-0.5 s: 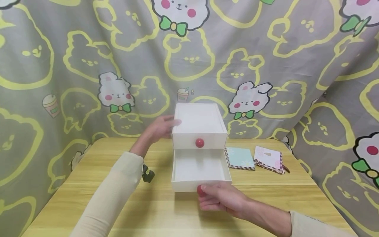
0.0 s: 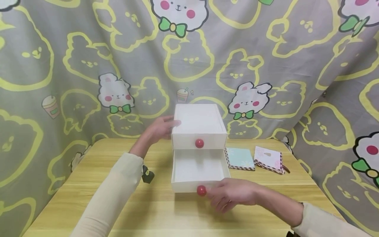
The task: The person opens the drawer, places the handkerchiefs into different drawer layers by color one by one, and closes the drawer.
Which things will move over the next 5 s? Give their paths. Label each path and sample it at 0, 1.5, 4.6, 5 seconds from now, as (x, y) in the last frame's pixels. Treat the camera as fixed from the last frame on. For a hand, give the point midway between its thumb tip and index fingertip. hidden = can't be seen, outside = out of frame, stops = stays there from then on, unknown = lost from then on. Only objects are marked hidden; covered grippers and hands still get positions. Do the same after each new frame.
right hand: (209, 198) (265, 120) unknown

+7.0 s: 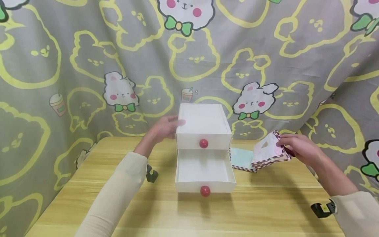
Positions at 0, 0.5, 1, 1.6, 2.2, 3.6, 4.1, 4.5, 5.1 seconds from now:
folded pink handkerchief: (268, 151) (262, 152) (250, 153) (235, 153) (229, 157) (230, 164) (220, 163) (210, 164) (202, 165)
right hand: (279, 140) (269, 140) (259, 138) (242, 141) (237, 144) (237, 161) (227, 157) (217, 158) (209, 161)

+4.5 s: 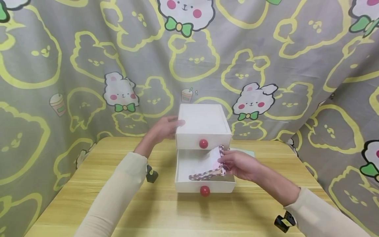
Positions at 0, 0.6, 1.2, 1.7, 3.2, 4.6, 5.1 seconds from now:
folded pink handkerchief: (210, 164) (201, 165) (202, 166) (199, 167) (201, 163) stops
right hand: (217, 158) (209, 161) (216, 165) (214, 166) (219, 157) (205, 193) (204, 190)

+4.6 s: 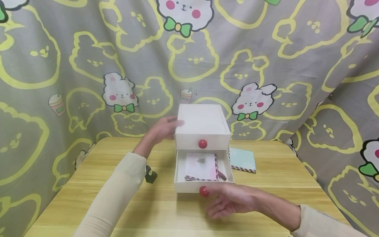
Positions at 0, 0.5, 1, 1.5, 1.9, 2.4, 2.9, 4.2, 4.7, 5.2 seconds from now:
white middle drawer with red knob: (204, 186) (204, 184) (203, 175) (203, 167) (202, 161) (201, 157) stops
right hand: (205, 193) (203, 190) (202, 181) (202, 171) (201, 166) (201, 160) (201, 158) (200, 171) stops

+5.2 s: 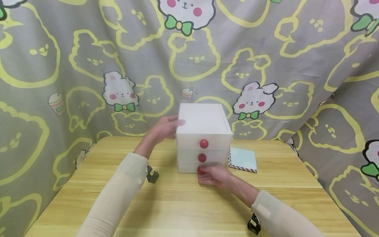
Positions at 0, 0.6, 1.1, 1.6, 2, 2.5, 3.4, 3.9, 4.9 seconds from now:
white bottom drawer with red knob: (201, 167) (201, 168) (202, 176) (203, 184) (203, 184) (201, 191) (203, 201) stops
right hand: (200, 171) (200, 172) (200, 181) (202, 191) (201, 191) (200, 198) (201, 213) (218, 189) (253, 141)

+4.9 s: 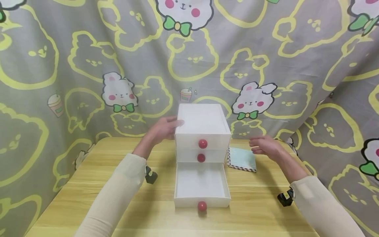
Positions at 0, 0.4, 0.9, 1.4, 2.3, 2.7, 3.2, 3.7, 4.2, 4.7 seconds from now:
folded light blue handkerchief: (242, 159) (242, 159) (242, 159) (242, 159) (241, 160) (240, 160) (241, 157) (245, 156) (247, 160) (238, 167)
right hand: (251, 141) (256, 150) (256, 156) (255, 160) (254, 159) (254, 159) (253, 154) (254, 150) (255, 149) (244, 154)

